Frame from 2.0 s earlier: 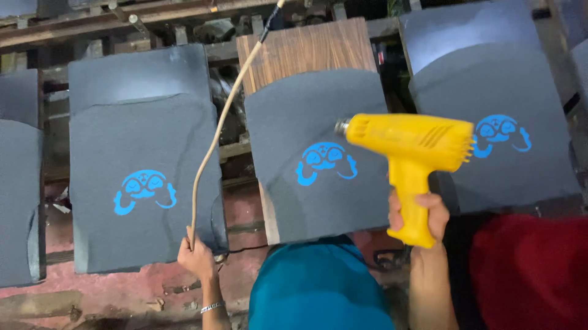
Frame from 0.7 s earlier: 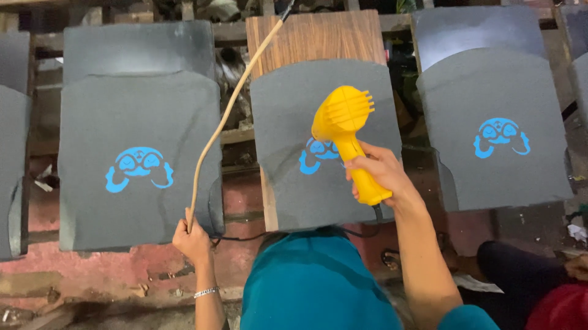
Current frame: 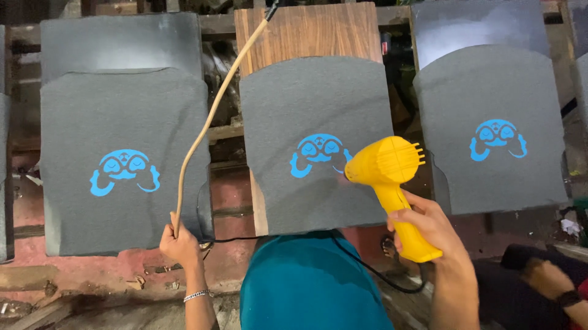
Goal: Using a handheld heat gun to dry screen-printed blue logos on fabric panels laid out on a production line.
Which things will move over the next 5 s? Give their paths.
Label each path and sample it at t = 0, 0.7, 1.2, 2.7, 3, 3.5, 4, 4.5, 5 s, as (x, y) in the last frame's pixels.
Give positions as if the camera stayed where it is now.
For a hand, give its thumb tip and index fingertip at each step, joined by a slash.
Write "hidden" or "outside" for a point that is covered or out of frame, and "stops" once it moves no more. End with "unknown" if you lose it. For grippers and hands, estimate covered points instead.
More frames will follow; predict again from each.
yellow heat gun: (388, 182) (324, 174) (332, 145) (119, 192) (118, 205) (30, 196) (15, 215) (34, 179) (36, 158)
beige power cable with black tape: (212, 112) (205, 125) (205, 123) (4, 140) outside (12, 133) (30, 133) (24, 125) (32, 133)
left hand: (173, 216)/(185, 237) (172, 215)/(185, 236) (172, 216)/(185, 237) outside outside outside outside stops
right hand: (388, 216)/(386, 194) (328, 206)/(326, 182) (336, 177)/(335, 156) (105, 231)/(120, 220) (103, 245)/(121, 229) (2, 236)/(44, 214) outside/(34, 230) (18, 219)/(52, 200) (13, 199)/(56, 183)

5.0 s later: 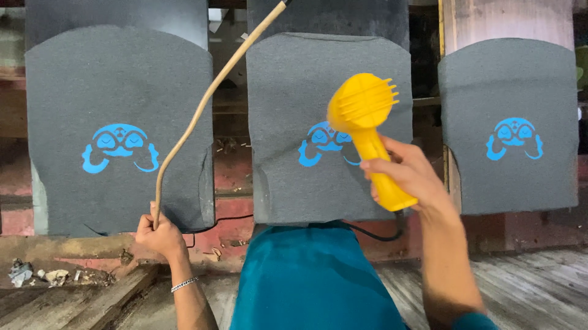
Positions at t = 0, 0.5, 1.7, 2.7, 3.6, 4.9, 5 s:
yellow heat gun: (365, 126) (388, 141) (86, 171) outside (48, 170) (60, 142) (58, 128)
beige power cable with black tape: (206, 99) (206, 96) (74, 168) (21, 104) (31, 98) (21, 93) (20, 92)
left hand: (153, 205)/(164, 220) (150, 206)/(162, 222) outside outside outside outside outside
right hand: (359, 167)/(356, 152) (389, 181)/(385, 170) (87, 209)/(100, 198) outside/(15, 196) (27, 214)/(66, 193) (38, 183)/(80, 164) (43, 171)/(75, 160)

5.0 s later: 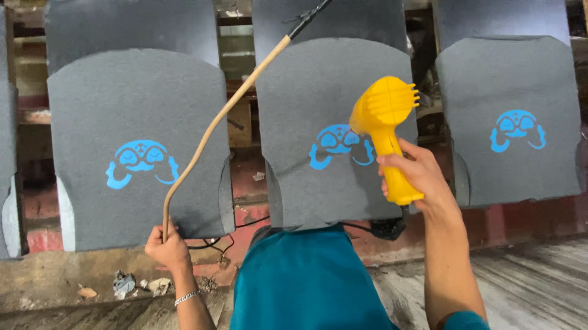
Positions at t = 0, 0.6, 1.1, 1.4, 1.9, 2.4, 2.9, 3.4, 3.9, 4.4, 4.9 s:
yellow heat gun: (383, 126) (416, 173) (412, 156) (372, 164) (138, 194) (58, 197) (43, 201) (50, 212) (33, 197) (79, 178) (71, 156)
beige power cable with black tape: (230, 105) (228, 101) (228, 110) (230, 119) (104, 143) (31, 120) (35, 111) (40, 120) (22, 114) (48, 117) (4, 107)
left hand: (169, 219)/(176, 231) (165, 224)/(172, 242) (167, 218)/(177, 237) (134, 230)/(144, 256) outside outside outside outside outside outside outside
right hand: (379, 163)/(379, 154) (420, 210)/(409, 189) (413, 191)/(405, 177) (381, 200)/(375, 194) (137, 234)/(145, 220) (36, 242)/(74, 206) (13, 243)/(63, 208) (20, 255)/(71, 218) (7, 240)/(53, 202) (54, 219)/(100, 187) (66, 196)/(80, 187)

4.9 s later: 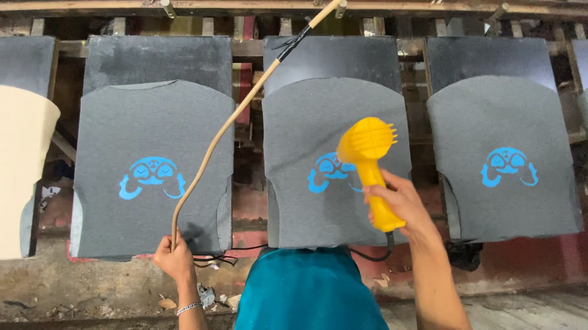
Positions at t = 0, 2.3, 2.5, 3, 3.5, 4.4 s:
yellow heat gun: (367, 159) hidden (142, 192) (96, 194) (136, 171) (195, 159)
beige power cable with black tape: (231, 119) (170, 161) (114, 144) (73, 112) (64, 133) (70, 127)
left hand: (176, 229)/(179, 253) (44, 258)/(57, 274) outside outside outside outside

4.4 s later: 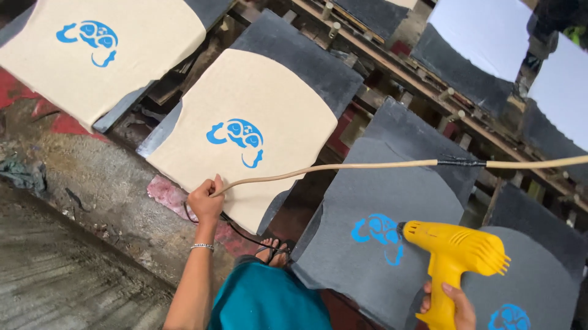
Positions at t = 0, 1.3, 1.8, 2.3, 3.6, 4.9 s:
yellow heat gun: (449, 258) (237, 162) (234, 158) (231, 154) (201, 115) (187, 116)
beige power cable with black tape: (358, 166) (227, 110) (225, 92) (215, 83) (227, 100) (226, 118)
left hand: (218, 177)/(215, 197) (68, 80)/(58, 100) (81, 80)/(77, 102) (69, 70)/(68, 97) (70, 80)/(72, 105) (74, 82)/(74, 106)
right hand: (445, 283)/(432, 280) (217, 186)/(228, 182) unknown

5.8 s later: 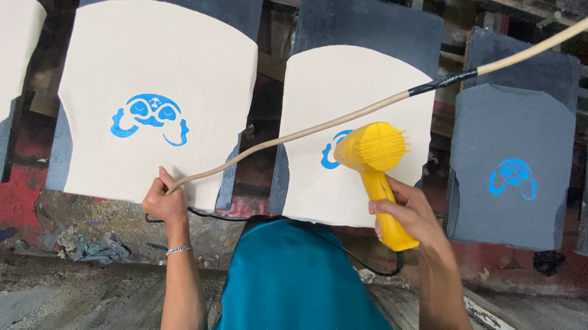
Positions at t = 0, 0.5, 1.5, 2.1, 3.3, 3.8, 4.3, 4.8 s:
yellow heat gun: (374, 169) (387, 175) (392, 152) (392, 147) (404, 137) (413, 158) (429, 152) (419, 166)
beige power cable with black tape: (329, 124) (328, 122) (308, 133) (309, 139) (309, 131) (319, 132) (311, 134) (298, 136)
right hand: (370, 211)/(364, 191) (383, 205)/(379, 185) (394, 185)/(383, 169) (395, 180)/(383, 159) (405, 176)/(398, 158) (418, 185)/(413, 176) (423, 192)/(421, 175) (421, 202)/(412, 188)

